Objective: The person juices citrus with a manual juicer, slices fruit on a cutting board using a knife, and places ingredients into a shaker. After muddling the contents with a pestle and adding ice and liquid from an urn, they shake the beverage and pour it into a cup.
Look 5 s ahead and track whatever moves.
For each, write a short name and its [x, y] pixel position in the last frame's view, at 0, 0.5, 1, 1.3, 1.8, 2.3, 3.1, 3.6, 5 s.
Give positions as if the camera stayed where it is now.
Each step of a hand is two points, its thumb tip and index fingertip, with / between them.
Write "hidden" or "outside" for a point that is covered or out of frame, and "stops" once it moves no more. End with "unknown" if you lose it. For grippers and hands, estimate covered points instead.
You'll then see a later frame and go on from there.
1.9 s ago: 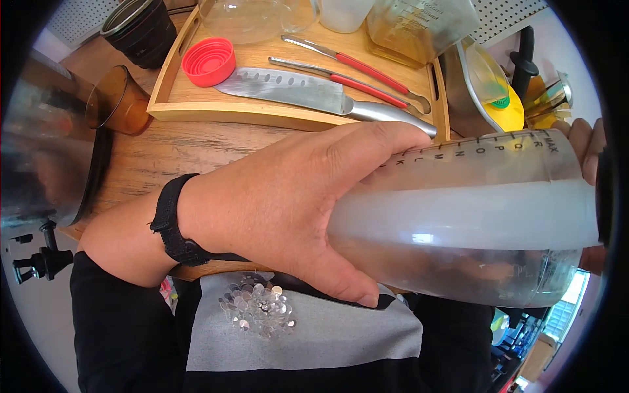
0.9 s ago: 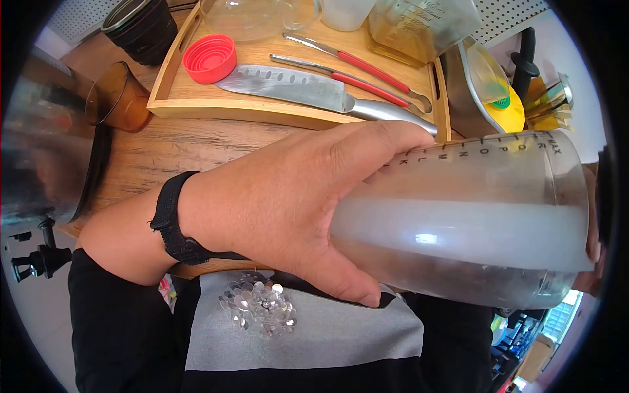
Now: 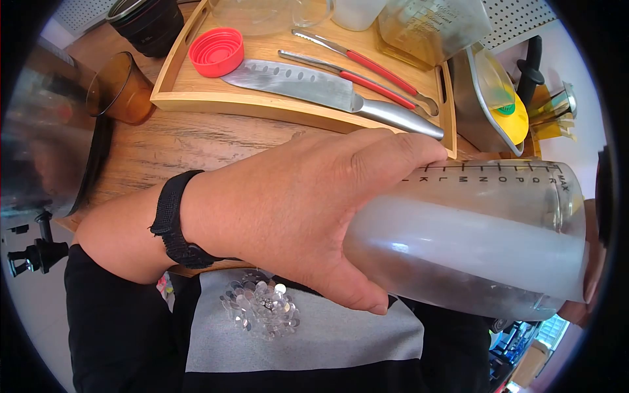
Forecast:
clear plastic shaker cup with measuring marks: [466, 237] [466, 237] [465, 236] [466, 235] [467, 237] [465, 246] [463, 250] [464, 249] [465, 230]
translucent white muddling pestle: [495, 253] [494, 257] [491, 264] [491, 261] [494, 260] [494, 258] [493, 262] [493, 261] [496, 237]
left hand: [360, 285]/[433, 148] [358, 289]/[438, 151] [359, 288]/[439, 148] [358, 289]/[438, 147] [359, 289]/[435, 148] [358, 298]/[442, 156] [355, 300]/[443, 159] [358, 298]/[444, 158] [361, 287]/[438, 144]

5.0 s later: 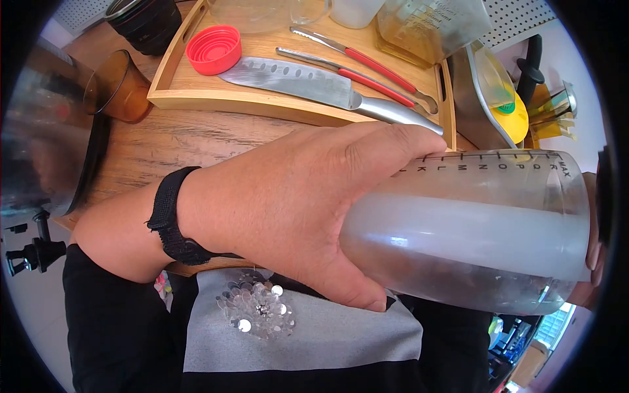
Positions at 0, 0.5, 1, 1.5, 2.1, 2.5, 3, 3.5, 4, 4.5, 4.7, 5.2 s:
clear plastic shaker cup with measuring marks: [466, 229] [465, 222] [464, 206] [459, 198] [453, 190] [455, 193] [454, 196] [454, 201] stops
translucent white muddling pestle: [496, 236] [496, 210] [497, 195] [497, 191] [496, 205] [496, 209] [496, 213] [494, 217] stops
left hand: [359, 286]/[438, 141] [366, 285]/[434, 140] [362, 293]/[421, 125] [375, 283]/[414, 130] [382, 295]/[407, 136] [375, 296]/[408, 134] [373, 295]/[413, 141] [378, 282]/[413, 147] stops

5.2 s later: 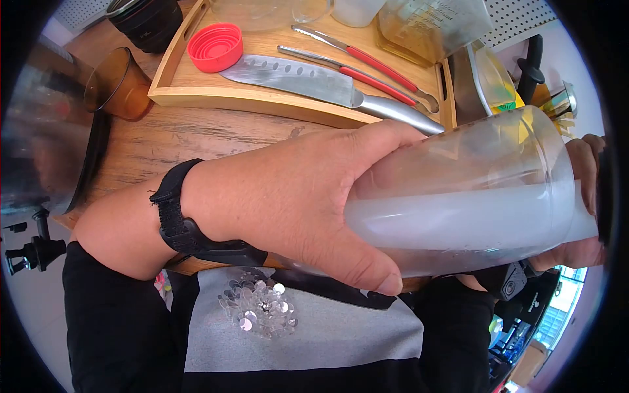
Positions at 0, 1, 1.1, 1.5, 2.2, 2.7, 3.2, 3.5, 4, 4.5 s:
clear plastic shaker cup with measuring marks: [458, 200] [458, 199] [458, 199] [458, 198] [459, 192] [457, 185] [456, 183] [458, 182] [449, 189] [455, 195]
translucent white muddling pestle: [496, 218] [497, 215] [497, 216] [497, 215] [497, 211] [494, 196] [495, 176] [496, 176] [493, 176] [494, 202]
left hand: [383, 283]/[416, 146] [382, 282]/[415, 147] [382, 282]/[415, 145] [382, 282]/[414, 149] [383, 293]/[410, 138] [390, 298]/[411, 140] [390, 288]/[409, 141] [399, 273]/[413, 146] [402, 295]/[409, 155] [388, 304]/[408, 146]

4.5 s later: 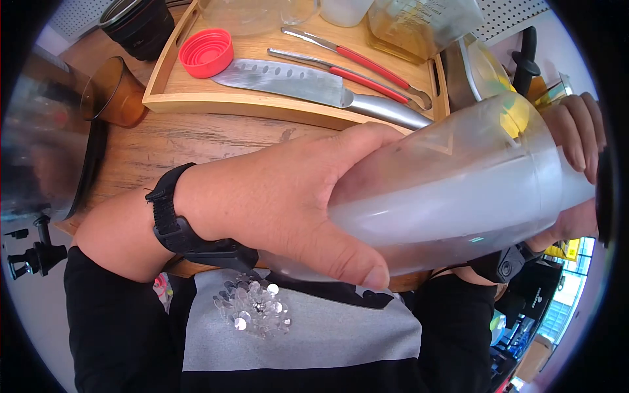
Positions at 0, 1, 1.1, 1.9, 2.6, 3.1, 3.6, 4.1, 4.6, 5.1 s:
clear plastic shaker cup with measuring marks: [442, 193] [452, 202] [452, 201] [453, 201] [454, 202] [453, 199] [451, 191] [453, 188] [448, 189] [439, 187]
translucent white muddling pestle: [488, 198] [492, 212] [492, 210] [491, 217] [492, 218] [494, 211] [492, 194] [495, 172] [492, 170] [487, 188]
left hand: [374, 304]/[395, 145] [368, 283]/[407, 133] [365, 285]/[407, 134] [369, 281]/[403, 134] [370, 282]/[404, 136] [372, 285]/[405, 134] [361, 293]/[404, 127] [369, 295]/[404, 129] [374, 297]/[404, 137] [383, 299]/[392, 147]

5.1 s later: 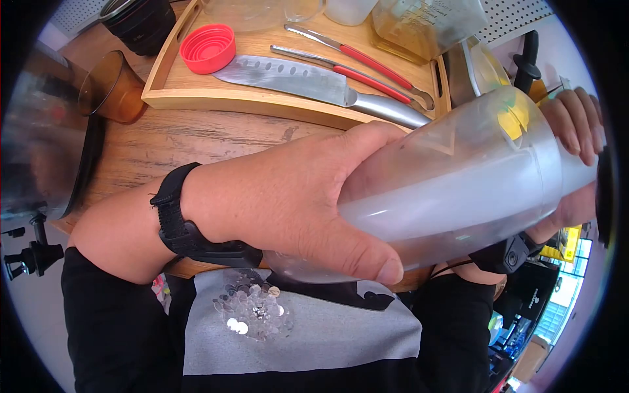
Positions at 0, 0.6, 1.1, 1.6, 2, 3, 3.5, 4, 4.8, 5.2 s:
clear plastic shaker cup with measuring marks: [446, 190] [446, 192] [451, 198] [466, 195] [473, 220] [470, 225] [472, 225] [473, 226] [476, 215] [469, 210]
translucent white muddling pestle: [489, 190] [490, 195] [491, 206] [497, 207] [504, 214] [503, 226] [504, 224] [504, 226] [504, 211] [501, 205]
left hand: [392, 301]/[397, 148] [389, 308]/[398, 146] [385, 287]/[405, 149] [372, 274]/[416, 118] [361, 280]/[443, 120] [360, 284]/[445, 119] [359, 279]/[447, 121] [361, 280]/[446, 122] [364, 283]/[443, 115] [358, 282]/[440, 114]

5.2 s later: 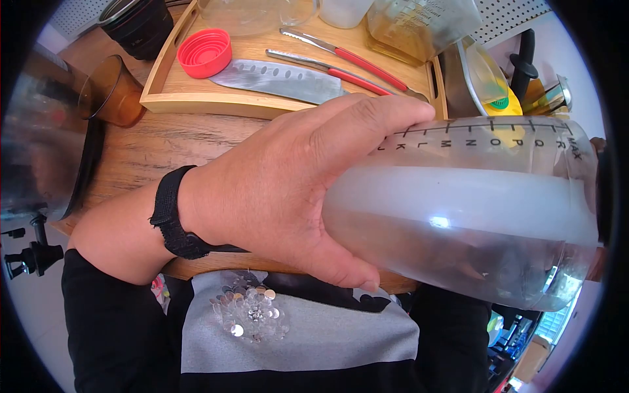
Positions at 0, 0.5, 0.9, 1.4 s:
clear plastic shaker cup with measuring marks: [460, 206] [457, 195] [455, 191] [452, 185]
translucent white muddling pestle: [496, 202] [495, 192] [494, 179] [492, 178]
left hand: [348, 282]/[427, 109] [344, 275]/[417, 101] unknown

